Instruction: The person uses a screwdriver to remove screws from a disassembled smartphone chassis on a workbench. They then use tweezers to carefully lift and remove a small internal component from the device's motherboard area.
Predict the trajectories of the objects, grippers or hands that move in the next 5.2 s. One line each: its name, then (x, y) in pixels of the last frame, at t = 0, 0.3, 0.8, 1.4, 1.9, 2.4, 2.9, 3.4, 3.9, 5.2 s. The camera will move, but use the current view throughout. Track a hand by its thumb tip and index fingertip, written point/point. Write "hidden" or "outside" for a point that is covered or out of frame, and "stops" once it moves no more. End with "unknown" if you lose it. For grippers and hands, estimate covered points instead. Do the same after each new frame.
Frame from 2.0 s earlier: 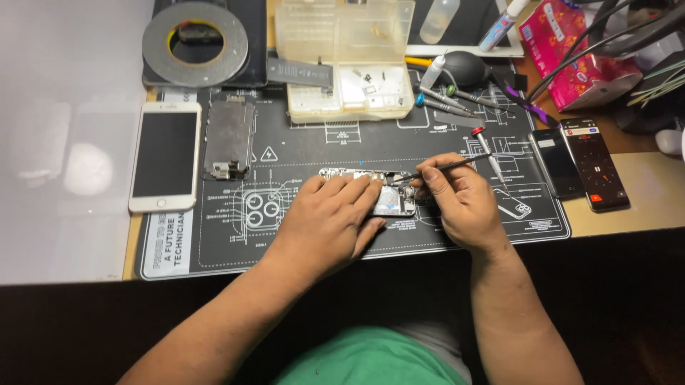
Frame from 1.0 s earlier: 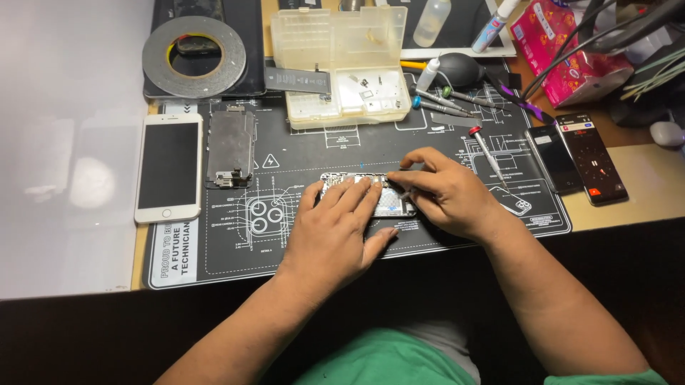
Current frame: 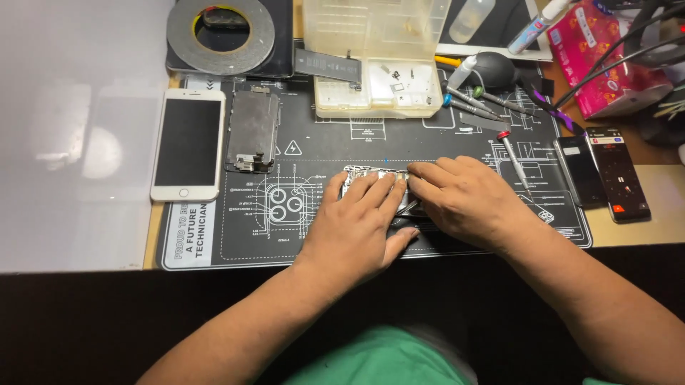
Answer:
black tweezers: (411, 205) (428, 201) (422, 198) (448, 186) (474, 175) (470, 186) stops
right hand: (421, 193)/(410, 182) (438, 199)/(416, 179) (431, 191)/(416, 180) (467, 173)/(449, 152) (471, 168)/(440, 170) (442, 181)/(447, 177) (439, 181)/(444, 181) (442, 175)/(447, 178) (437, 176)/(443, 180) (437, 176)/(442, 182)

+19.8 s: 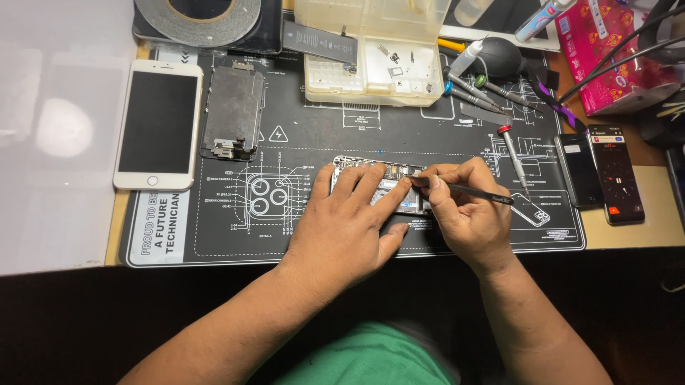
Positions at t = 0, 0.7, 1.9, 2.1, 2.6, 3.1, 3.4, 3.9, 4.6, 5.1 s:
open smartphone chassis: (382, 186) (385, 187) (394, 187) (403, 200) (403, 205) (388, 199) (380, 181) stops
black tweezers: (463, 190) (471, 186) (484, 171) (463, 165) (468, 182) stops
red-capped screwdriver: (515, 157) (515, 157) (515, 157) (515, 157) (516, 154) (564, 87) (534, 8) (512, 27) (519, 128) (503, 149)
left hand: (405, 228)/(404, 180) (406, 229)/(391, 168) (361, 201)/(348, 145) (358, 201)/(368, 147) (384, 222)/(385, 154) (386, 226)/(372, 152) (384, 208)/(352, 143) (380, 205)/(352, 145) stops
right hand: (434, 179)/(444, 187) (443, 177)/(455, 179) (481, 166)/(479, 145) (467, 183)/(456, 175) (518, 157)/(525, 153) (561, 83)/(558, 87) (489, 32)/(505, 12) (476, 51)/(476, 41) (511, 153)/(505, 143) (510, 100)/(505, 85)

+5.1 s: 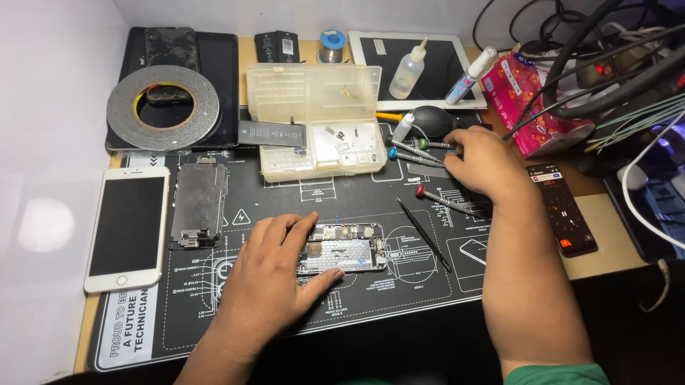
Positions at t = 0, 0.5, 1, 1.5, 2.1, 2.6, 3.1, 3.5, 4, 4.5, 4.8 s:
open smartphone chassis: (337, 248) (332, 250) (333, 250) (332, 252) stops
green-capped screwdriver: (443, 145) (443, 136) (410, 129) (418, 125) (358, 184) (344, 205) (345, 206) (344, 207) (344, 208) (333, 217) (329, 222)
left hand: (340, 272)/(313, 216) (338, 275)/(312, 217) (338, 275)/(313, 220) (338, 277)/(312, 219) (307, 242)/(296, 224) (302, 241)/(298, 235) (298, 239)/(298, 237) (298, 241)/(298, 238) (300, 241)/(297, 236) (278, 235)/(285, 228) (279, 237)/(283, 228)
right hand: (451, 156)/(447, 142) (446, 151)/(443, 137) (406, 131)/(411, 125) (415, 126)/(421, 118) (356, 193)/(360, 182) (340, 211)/(342, 204) (340, 211)/(342, 204) (342, 213)/(343, 206) (340, 214)/(343, 207) (328, 222)/(333, 216) (318, 230)/(323, 223)

